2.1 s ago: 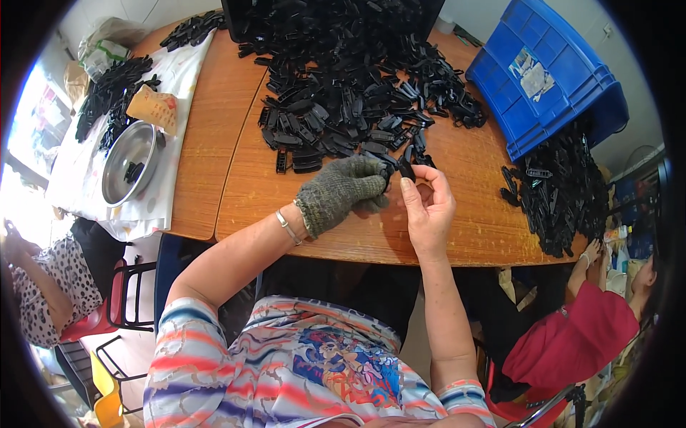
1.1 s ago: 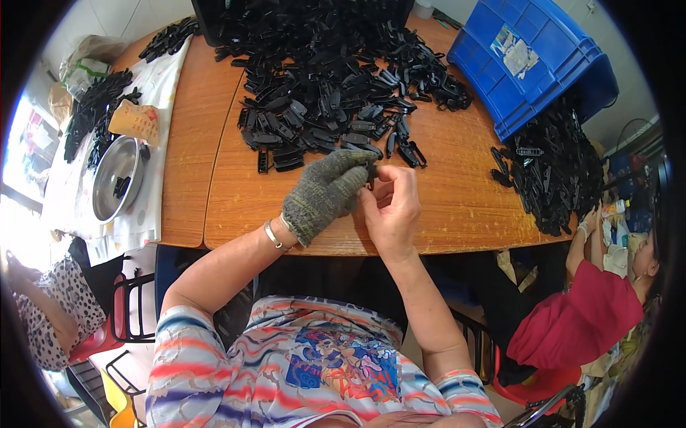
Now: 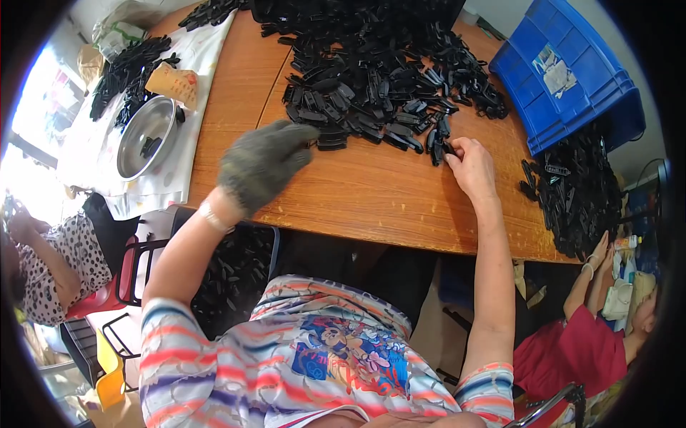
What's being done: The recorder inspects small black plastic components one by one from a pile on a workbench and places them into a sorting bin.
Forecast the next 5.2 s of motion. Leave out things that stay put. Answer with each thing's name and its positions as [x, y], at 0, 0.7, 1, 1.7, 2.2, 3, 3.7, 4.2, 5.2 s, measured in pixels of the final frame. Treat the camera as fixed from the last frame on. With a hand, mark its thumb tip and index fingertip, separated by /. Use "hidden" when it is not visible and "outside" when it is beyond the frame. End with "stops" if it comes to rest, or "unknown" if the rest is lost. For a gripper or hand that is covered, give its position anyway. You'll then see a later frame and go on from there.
black plastic clip body: [320, 151] [350, 177] [356, 176] [370, 172] [381, 170] [378, 176] [358, 204] hidden hidden
black plastic clip lever: [450, 151] [424, 190] [409, 197] [391, 203] [397, 177] [390, 183] hidden hidden hidden
black plastic clip body: hidden [369, 154] [369, 154] [369, 154] [369, 154] [369, 154] [369, 154] [374, 160] [387, 160]
black plastic clip lever: hidden [429, 161] [429, 161] [429, 161] [429, 161] [429, 161] [429, 161] [419, 161] [397, 161]
left hand: [307, 156]/[310, 135] [342, 172]/[353, 170] [348, 179]/[347, 162] [365, 175]/[360, 162] [377, 181]/[379, 166] [375, 187]/[381, 165] [355, 184]/[357, 198] [369, 164]/[374, 153] [379, 162]/[378, 154]
right hand: [449, 152]/[454, 145] [417, 197]/[436, 196] [406, 206]/[422, 205] [409, 195]/[398, 189] [393, 189]/[400, 177] [384, 196]/[393, 181] [334, 212]/[355, 180] [409, 147]/[416, 142] [388, 172]/[396, 157]

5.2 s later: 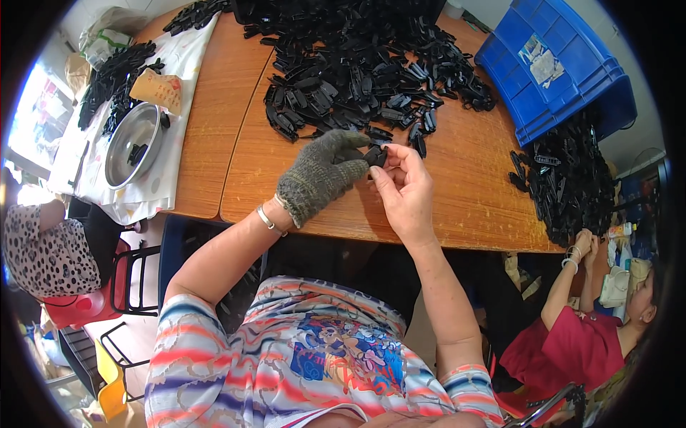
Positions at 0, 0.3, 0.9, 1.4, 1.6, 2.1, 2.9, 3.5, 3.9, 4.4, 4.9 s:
black plastic clip body: [371, 156] [364, 162] [366, 167] [354, 190] [347, 189] hidden hidden hidden hidden hidden hidden
black plastic clip lever: [382, 156] [384, 159] [374, 170] hidden hidden hidden hidden hidden hidden hidden hidden
black plastic clip body: hidden [382, 145] [382, 145] [382, 145] [382, 145] [382, 145] [388, 149] [392, 151] [395, 160] stops
black plastic clip lever: hidden hidden [419, 145] [419, 145] [419, 145] [420, 141] [428, 160] [418, 168] [404, 171] [405, 159] [408, 162]
left hand: [363, 158]/[362, 150] [360, 166]/[363, 156] [357, 170]/[360, 157] [348, 181]/[353, 182] [338, 168]/[341, 176] [207, 267]/[207, 252] [416, 160]/[419, 142] [392, 161]/[381, 154] [399, 168]/[393, 164] [396, 165]/[400, 161] [391, 162]/[395, 155]
right hand: [373, 168]/[381, 152] [375, 173]/[380, 150] [366, 180]/[373, 161] [325, 196]/[348, 171] [328, 196]/[341, 174] [414, 135]/[419, 125] [425, 145]/[427, 149] [413, 149]/[414, 151] [402, 156]/[402, 148] [409, 152]/[401, 153] [404, 173]/[406, 160]

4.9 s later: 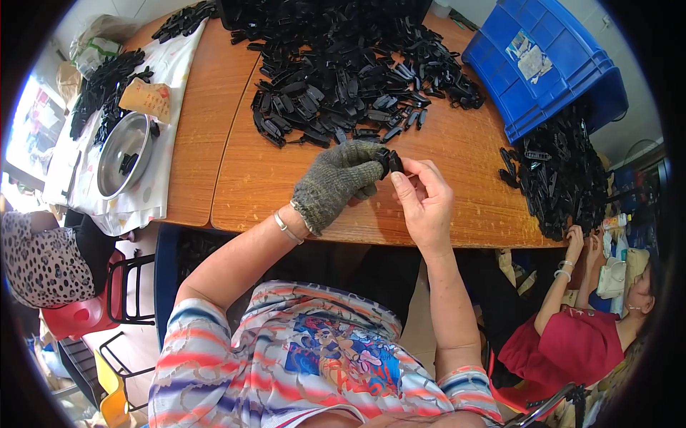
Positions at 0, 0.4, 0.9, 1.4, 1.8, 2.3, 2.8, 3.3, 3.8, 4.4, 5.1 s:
black plastic clip body: [383, 163] [384, 164] [366, 197] hidden hidden hidden hidden hidden hidden hidden hidden
black plastic clip body: [367, 135] [367, 135] [367, 135] [369, 147] [370, 155] [372, 166] [371, 159] [376, 163] [375, 161] stops
black plastic clip lever: [391, 134] [391, 134] [391, 134] [391, 134] [399, 150] [395, 160] [378, 157] [386, 148] [385, 154] [385, 153] [383, 160]
left hand: [379, 165]/[383, 157] [380, 172]/[386, 160] [360, 210]/[366, 183] [354, 153]/[351, 157] [370, 151]/[367, 141] [371, 153]/[362, 150] [375, 156]/[368, 153] [373, 154]/[369, 154] [370, 150]/[370, 144] [373, 160]/[374, 153] [368, 160]/[374, 149]
right hand: [393, 175]/[394, 161] [387, 181]/[392, 167] [340, 199]/[357, 179] [363, 170]/[365, 154] [399, 150]/[402, 142] [391, 162]/[398, 155] [374, 150]/[375, 147] [382, 153]/[383, 142] [375, 160]/[382, 154] [381, 159]/[384, 150] [376, 168]/[382, 152]

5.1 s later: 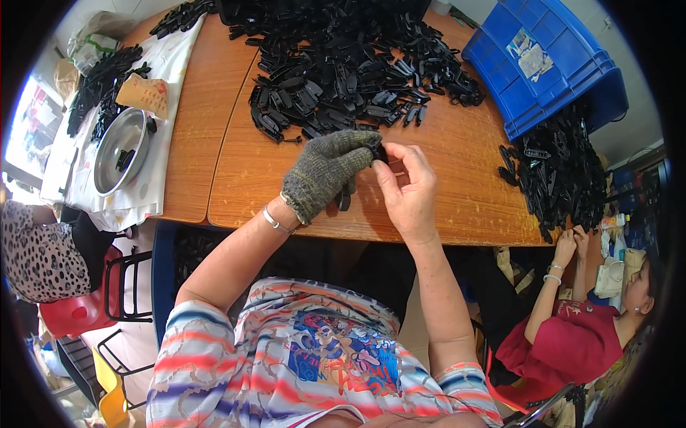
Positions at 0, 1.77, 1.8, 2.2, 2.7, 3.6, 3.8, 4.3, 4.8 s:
black plastic clip body: hidden [318, 141] [318, 140] [336, 156] [342, 161] [348, 169] [342, 167] [348, 161] [349, 166]
black plastic clip lever: hidden [393, 148] [394, 149] [392, 165] [392, 170] [362, 165] [358, 171] [361, 170] [359, 178]
left hand: [367, 155]/[373, 145] [311, 152]/[316, 136] [312, 147]/[319, 131] [320, 155]/[329, 143] [336, 166]/[334, 149] [337, 167]/[342, 147] [338, 165]/[343, 142] [342, 170]/[347, 155] [347, 179]/[352, 157]
right hand: [375, 163]/[381, 148] [392, 153]/[392, 139] [392, 154]/[392, 140] [391, 164]/[392, 154] [397, 174]/[399, 163] [357, 175]/[359, 160] [347, 185]/[352, 163] [358, 183]/[359, 165] [355, 188]/[359, 165]

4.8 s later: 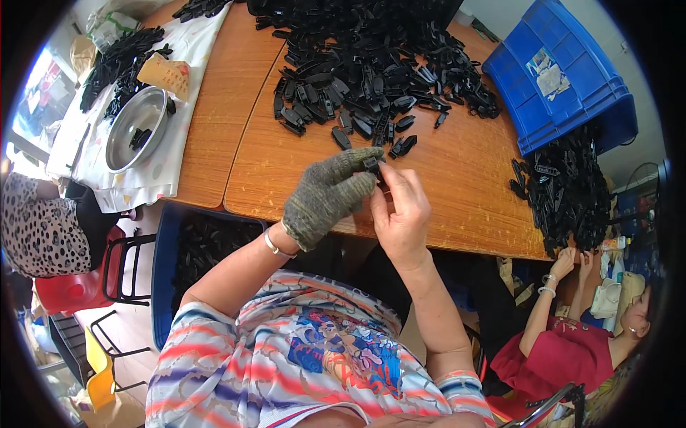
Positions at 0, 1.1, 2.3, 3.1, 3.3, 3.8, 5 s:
black plastic clip body: [341, 138] [346, 144] [365, 147] [366, 169] [364, 180] hidden hidden
black plastic clip lever: [406, 146] [405, 146] [395, 171] [376, 178] [373, 188] hidden hidden
left hand: [369, 177]/[374, 157] [338, 146]/[343, 131] [360, 155]/[363, 147] [362, 180]/[367, 162] [366, 188]/[370, 167] [318, 214]/[318, 210] [370, 160]/[378, 147]
right hand: [374, 187]/[380, 165] [411, 151]/[406, 138] [394, 180]/[397, 170] [371, 188]/[379, 172] [368, 194]/[376, 177] [299, 229]/[313, 193] [415, 160]/[421, 157]

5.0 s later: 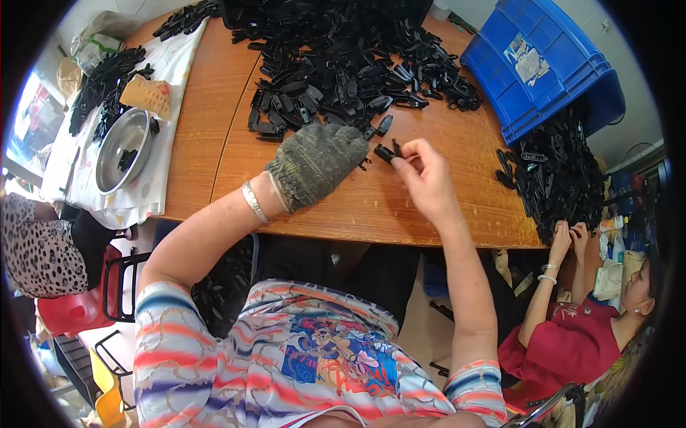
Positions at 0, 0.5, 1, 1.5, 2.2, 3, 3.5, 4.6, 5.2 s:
black plastic clip lever: [398, 150] [366, 164] [364, 172] [356, 184] hidden hidden hidden hidden hidden
black plastic clip body: [385, 154] [385, 154] [385, 154] [385, 154] [393, 159] [356, 170] [362, 173] [363, 167] [353, 172]
black plastic clip lever: hidden hidden hidden hidden hidden [412, 132] [400, 151] [374, 171] [362, 182]
black plastic clip frame: hidden hidden hidden hidden hidden [403, 135] [386, 157] stops
left hand: [349, 165]/[356, 151] [354, 181]/[356, 161] [348, 173]/[352, 160] [350, 191]/[351, 173] [384, 166]/[383, 162] [362, 181]/[359, 155] [363, 179]/[354, 168] [360, 174]/[365, 162] [354, 182]/[359, 165]
right hand: [395, 160]/[401, 156] [361, 179]/[371, 164] [360, 183]/[367, 165] [347, 196]/[359, 177] [419, 120]/[420, 111] [409, 135]/[414, 135] [392, 162]/[402, 148] [369, 181]/[372, 165] [356, 190]/[367, 168]

